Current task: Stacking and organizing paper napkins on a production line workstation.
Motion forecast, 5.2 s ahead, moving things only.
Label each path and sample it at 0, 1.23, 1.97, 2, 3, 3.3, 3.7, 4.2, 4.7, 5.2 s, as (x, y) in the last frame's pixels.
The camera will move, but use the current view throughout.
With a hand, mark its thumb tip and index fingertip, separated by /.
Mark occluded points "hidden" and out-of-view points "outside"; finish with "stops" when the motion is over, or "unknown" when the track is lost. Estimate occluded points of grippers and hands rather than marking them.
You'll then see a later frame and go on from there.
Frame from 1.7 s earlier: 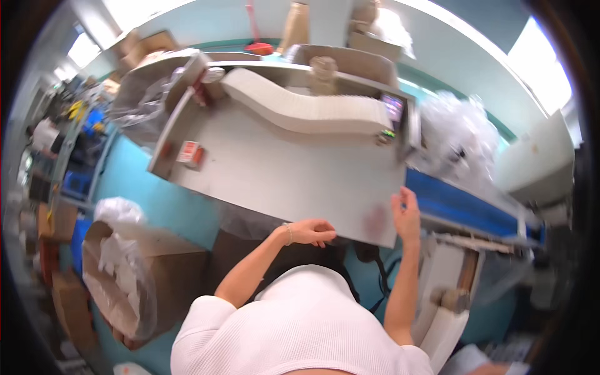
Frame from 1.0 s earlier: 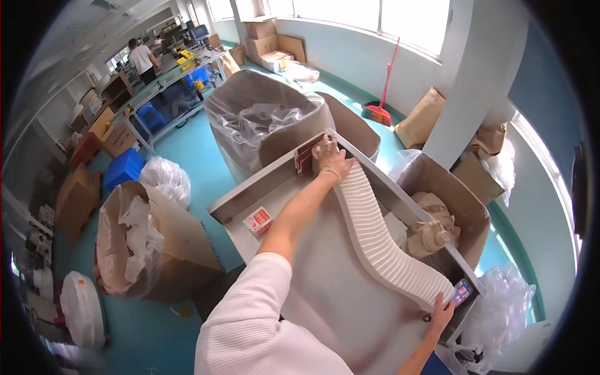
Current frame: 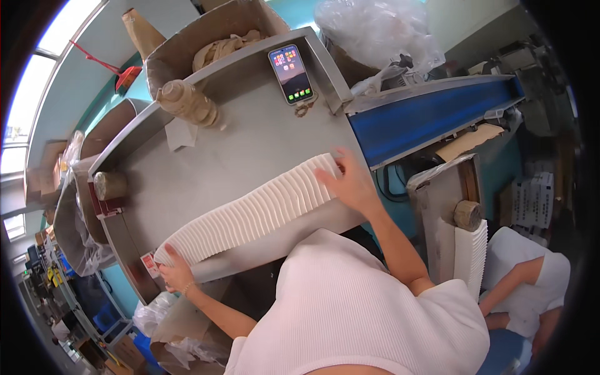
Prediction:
long row of folded white napkins: (251, 214) (266, 203) (265, 203) (266, 201) (272, 203) (277, 204) (277, 204) (279, 202) (284, 198) (289, 194)
folded white napkin bundle: hidden hidden (401, 138) (404, 130) (469, 106) (469, 106) (469, 106) hidden hidden hidden
left hand: (168, 246)/(159, 266) (171, 229)/(149, 237) (176, 226)/(153, 233) (176, 226)/(153, 232) (184, 222)/(160, 228) (186, 221)/(162, 229) (187, 220)/(163, 228) (190, 218)/(167, 228) (192, 219)/(168, 228) (193, 219)/(171, 226)
right hand: (319, 179)/(339, 152) (348, 165)/(345, 162) (371, 154)/(363, 154) (375, 148)/(367, 149) (371, 151)/(363, 152) (356, 170)/(351, 173) (359, 168)/(353, 167) (353, 165)/(351, 162) (361, 161)/(356, 161) (360, 156)/(357, 156)

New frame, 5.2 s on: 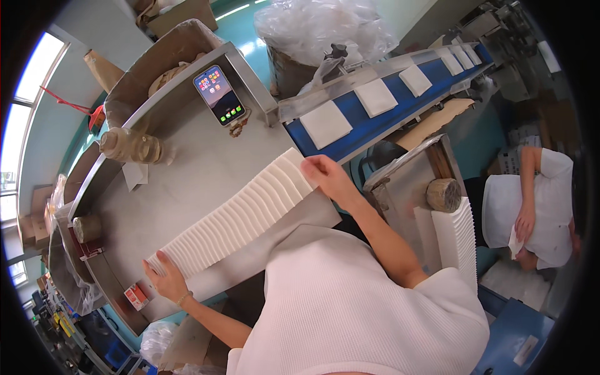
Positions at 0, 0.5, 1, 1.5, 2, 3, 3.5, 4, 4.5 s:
folded white napkin bundle: hidden hidden hidden (302, 179) (333, 119) (333, 119) hidden hidden hidden
left hand: (157, 253)/(143, 261) (148, 264)/(142, 265) (152, 260)/(146, 259) (158, 256)/(147, 256) (161, 251)/(148, 253) (167, 248)/(152, 248) (169, 246)/(154, 248) (169, 244)/(155, 246) (171, 240)/(155, 243)
right hand: (303, 165)/(304, 165) (296, 174)/(297, 171) (289, 182)/(292, 173) (304, 183)/(298, 182) (302, 184)/(296, 180) (316, 160)/(311, 165) (322, 161)/(316, 160) (309, 175)/(311, 177) (309, 180)/(302, 179)

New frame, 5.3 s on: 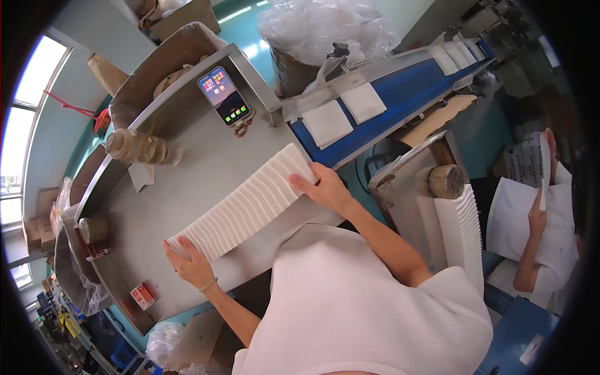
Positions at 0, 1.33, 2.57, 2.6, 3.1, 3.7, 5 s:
folded white napkin bundle: hidden hidden hidden hidden (313, 152) (381, 96) hidden
left hand: (180, 239)/(164, 242) (190, 232)/(170, 234) (200, 231)/(175, 232) (201, 231)/(176, 232) (201, 232)/(175, 232) (209, 227)/(182, 225) (220, 223)/(188, 220)
right hand: (296, 173)/(298, 173) (292, 176)/(293, 175) (311, 163)/(307, 164) (310, 163)/(306, 163) (321, 158)/(312, 159) (327, 153)/(320, 155) (295, 181)/(298, 173)

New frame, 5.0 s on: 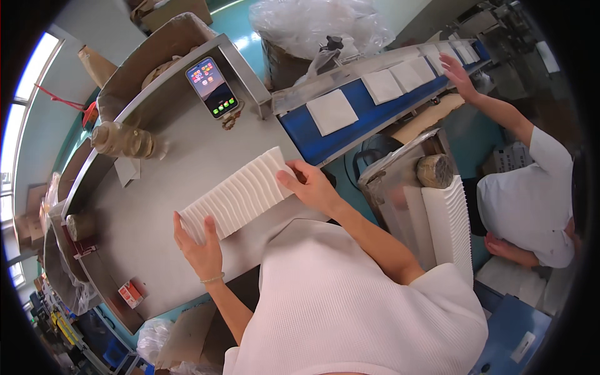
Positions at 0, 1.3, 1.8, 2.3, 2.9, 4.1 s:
long row of folded white napkins: (236, 198) (245, 190) (246, 187) (246, 188) (249, 188) (235, 191)
left hand: (207, 218)/(175, 215) (223, 212)/(182, 209) (224, 212)/(184, 207) (230, 212)/(187, 203) (235, 209)/(190, 199) (267, 198)/(214, 178)
right hand: (285, 175)/(288, 167) (291, 183)/(284, 181) (293, 173)/(289, 165) (285, 173)/(278, 172) (288, 179)/(281, 180) (286, 167)/(280, 160)

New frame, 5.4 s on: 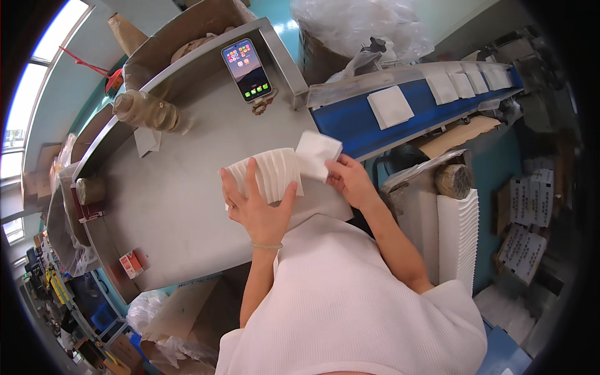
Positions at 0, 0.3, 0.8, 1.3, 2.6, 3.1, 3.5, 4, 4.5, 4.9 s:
long row of folded white napkins: (265, 175) (274, 173) (254, 176) (266, 174) (274, 172) (291, 172) (266, 177) (274, 178) (278, 171) (277, 173)
folded white napkin bundle: (318, 155) (350, 120) (350, 120) (350, 120) hidden hidden hidden hidden hidden hidden
folded white napkin bundle: hidden hidden (324, 127) (365, 111) hidden hidden hidden hidden hidden hidden
folded white napkin bundle: hidden hidden hidden hidden hidden hidden hidden hidden (333, 141) (395, 112)
left hand: (291, 188)/(252, 162) (299, 188)/(266, 160) (273, 188)/(240, 165) (296, 189)/(264, 159) (297, 186)/(251, 155) (306, 186)/(260, 154) (289, 189)/(233, 166) (287, 189)/(248, 167) (297, 185)/(258, 160) (297, 185)/(263, 161)
right hand: (327, 158)/(320, 157) (298, 172)/(297, 167) (330, 143)/(323, 146) (306, 171)/(301, 168) (302, 177)/(296, 173) (312, 159)/(307, 163) (301, 174)/(297, 168) (315, 154)/(312, 155) (333, 153)/(327, 155) (314, 178)/(309, 175)

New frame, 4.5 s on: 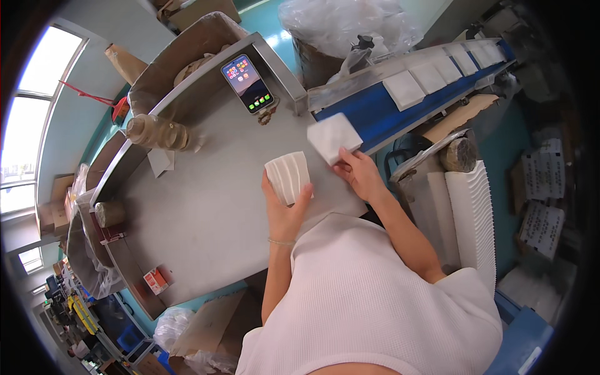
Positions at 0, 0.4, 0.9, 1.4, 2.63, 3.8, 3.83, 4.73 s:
folded white napkin bundle: (334, 138) (387, 102) (387, 102) (387, 102) hidden hidden hidden hidden
folded white napkin bundle: hidden (320, 175) (343, 118) (343, 118) hidden hidden hidden hidden
folded white napkin bundle: hidden hidden (322, 173) (328, 128) hidden hidden hidden hidden
folded white napkin bundle: hidden hidden hidden hidden (331, 121) (370, 80) (364, 81) hidden
folded white napkin bundle: hidden hidden hidden hidden (339, 180) (322, 119) (322, 119) hidden
left hand: (307, 185)/(268, 168) (307, 186)/(273, 168) (309, 185)/(282, 165) (308, 185)/(287, 166) (327, 136)/(327, 113) (370, 82)/(358, 79) (374, 82)/(354, 76) (464, 141)/(457, 141)
right hand: (338, 151)/(333, 155) (323, 177)/(319, 176) (321, 178)/(317, 179) (330, 152)/(324, 163) (351, 182)/(350, 173) (352, 239)/(353, 228) (368, 245)/(369, 236) (487, 294)/(486, 294)

